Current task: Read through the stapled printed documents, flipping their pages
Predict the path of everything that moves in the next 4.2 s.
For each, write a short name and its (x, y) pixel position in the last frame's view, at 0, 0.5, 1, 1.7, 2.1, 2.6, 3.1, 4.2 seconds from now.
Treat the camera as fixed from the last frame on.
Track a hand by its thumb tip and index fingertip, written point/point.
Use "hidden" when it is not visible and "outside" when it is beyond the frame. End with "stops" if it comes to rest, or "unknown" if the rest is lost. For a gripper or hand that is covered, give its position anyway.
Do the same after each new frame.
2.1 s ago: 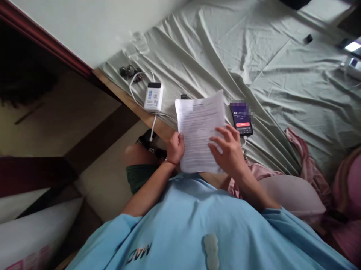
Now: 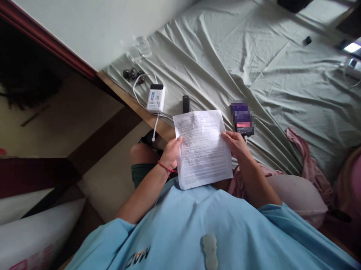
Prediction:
stapled white printed documents: (203, 149) (206, 151) (208, 149) (211, 144) (211, 144) (208, 143) (207, 137) (202, 136)
left hand: (187, 136)/(187, 140) (188, 138)/(189, 142) (190, 138)/(189, 141) (176, 129)/(180, 129) (182, 124)/(192, 114) (178, 120)/(184, 111) (179, 128)/(178, 138) (179, 128)/(178, 137)
right hand: (220, 133)/(220, 139) (221, 134)/(223, 140) (223, 133)/(227, 139) (227, 131)/(231, 138) (226, 131)/(230, 138) (226, 132)/(225, 139) (229, 128)/(224, 133) (225, 132)/(226, 137)

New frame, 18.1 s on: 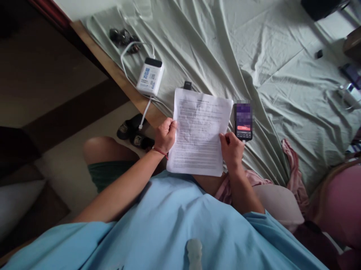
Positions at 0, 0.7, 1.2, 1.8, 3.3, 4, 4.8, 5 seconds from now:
stapled white printed documents: (199, 133) (198, 134) (199, 138) (199, 143) (202, 145) (200, 148) stops
left hand: (176, 122)/(173, 129) (176, 122)/(173, 130) (176, 124)/(171, 136) (176, 129)/(177, 137) (177, 132)/(177, 139) (179, 139)/(175, 147) (181, 143)/(178, 149) (179, 142)/(177, 148)
right hand: (221, 134)/(222, 141) (222, 136)/(221, 136) (221, 134)/(225, 127) (223, 133)/(218, 137) (224, 134)/(219, 138) (223, 134)/(223, 142) (221, 139)/(219, 144) (221, 138)/(216, 140)

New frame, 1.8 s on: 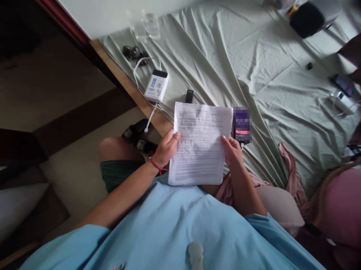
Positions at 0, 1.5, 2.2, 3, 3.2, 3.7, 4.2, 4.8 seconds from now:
stapled white printed documents: (200, 145) (203, 147) (201, 151) stops
left hand: (179, 132)/(180, 139) (180, 135)/(180, 141) (181, 141)/(177, 149) (183, 145)/(180, 151) (181, 144)/(179, 150) stops
right hand: (222, 136)/(218, 140) (223, 137)/(219, 141) (222, 137)/(222, 145) (220, 142)/(219, 147) (221, 141)/(216, 143) (225, 122)/(220, 121) (199, 114)/(198, 119) (196, 120)/(194, 117)

